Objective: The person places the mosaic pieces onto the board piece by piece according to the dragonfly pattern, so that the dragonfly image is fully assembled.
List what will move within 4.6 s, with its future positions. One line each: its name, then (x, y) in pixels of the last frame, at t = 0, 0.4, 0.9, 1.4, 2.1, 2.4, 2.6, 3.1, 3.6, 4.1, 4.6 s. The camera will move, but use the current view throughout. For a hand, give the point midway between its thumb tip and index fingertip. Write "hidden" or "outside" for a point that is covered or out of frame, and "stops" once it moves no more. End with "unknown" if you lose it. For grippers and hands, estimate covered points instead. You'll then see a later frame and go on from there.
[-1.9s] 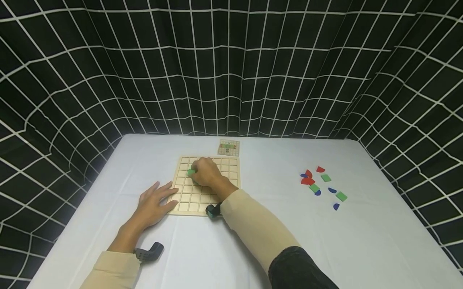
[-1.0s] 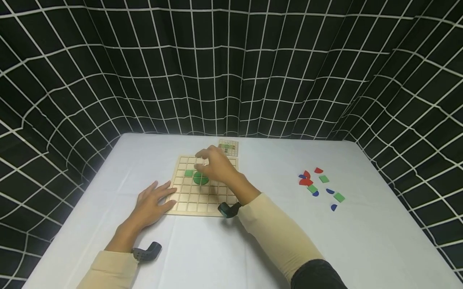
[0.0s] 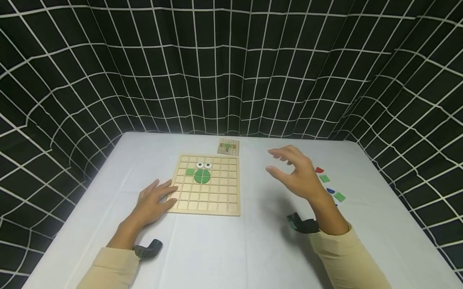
green square tile: (313, 188) (313, 188) (313, 188) (312, 188) (311, 171) (304, 167) (295, 164) (257, 157) (218, 158) (199, 164) (193, 172)
right hand: (273, 161) (309, 163) (323, 174) (319, 190) (317, 173) (311, 169) (302, 166) (263, 160) (224, 159) (204, 164) (194, 172)

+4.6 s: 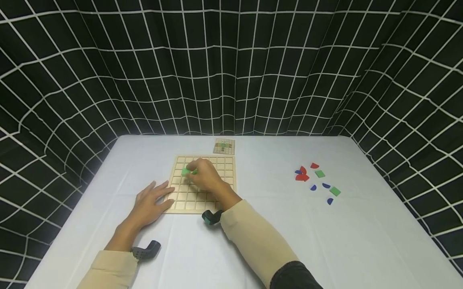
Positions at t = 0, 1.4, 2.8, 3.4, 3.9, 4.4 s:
right hand: (191, 172) (200, 164) (296, 157) (310, 168) (311, 175) (309, 178)

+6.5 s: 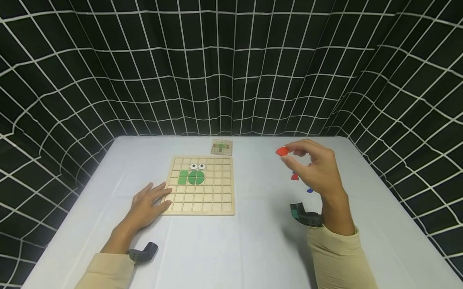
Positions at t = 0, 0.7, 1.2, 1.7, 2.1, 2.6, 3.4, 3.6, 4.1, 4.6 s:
red quarter-circle tile: (282, 151) (211, 149) (185, 157) (177, 166) (176, 172) stops
right hand: (289, 154) (216, 151) (191, 158) (182, 166) (181, 172) (180, 174) (207, 156) (225, 158) (273, 157) (299, 158)

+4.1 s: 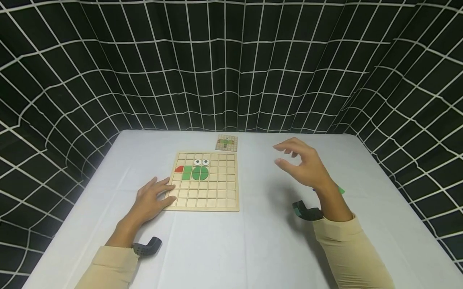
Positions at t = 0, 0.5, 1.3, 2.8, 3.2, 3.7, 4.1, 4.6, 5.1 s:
red quarter-circle tile: (300, 175) (300, 175) (300, 175) (301, 171) (301, 162) (295, 162) (273, 159) (225, 156) (195, 161)
right hand: (280, 154) (306, 156) (308, 169) (309, 175) (308, 165) (303, 164) (281, 162) (232, 158) (202, 162)

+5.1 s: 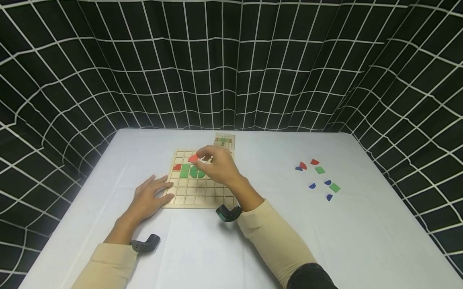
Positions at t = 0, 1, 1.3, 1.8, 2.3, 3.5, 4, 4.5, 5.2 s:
red quarter-circle tile: (193, 159) (175, 172) stops
right hand: (200, 159) (180, 173) (181, 175) (181, 169) (188, 159) (265, 156) (305, 146) (325, 148) (327, 165)

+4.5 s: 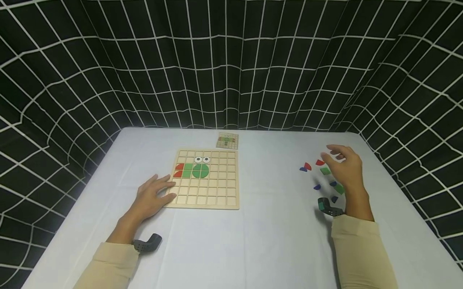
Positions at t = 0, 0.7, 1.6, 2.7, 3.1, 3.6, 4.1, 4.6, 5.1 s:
green square tile: (325, 170) (325, 171) (327, 166) (312, 149) (297, 144) (255, 143) (228, 149) (216, 157) (213, 165)
right hand: (330, 149) (332, 166) (334, 165) (320, 152) (304, 148) (262, 145) (233, 150) (221, 157) (218, 164)

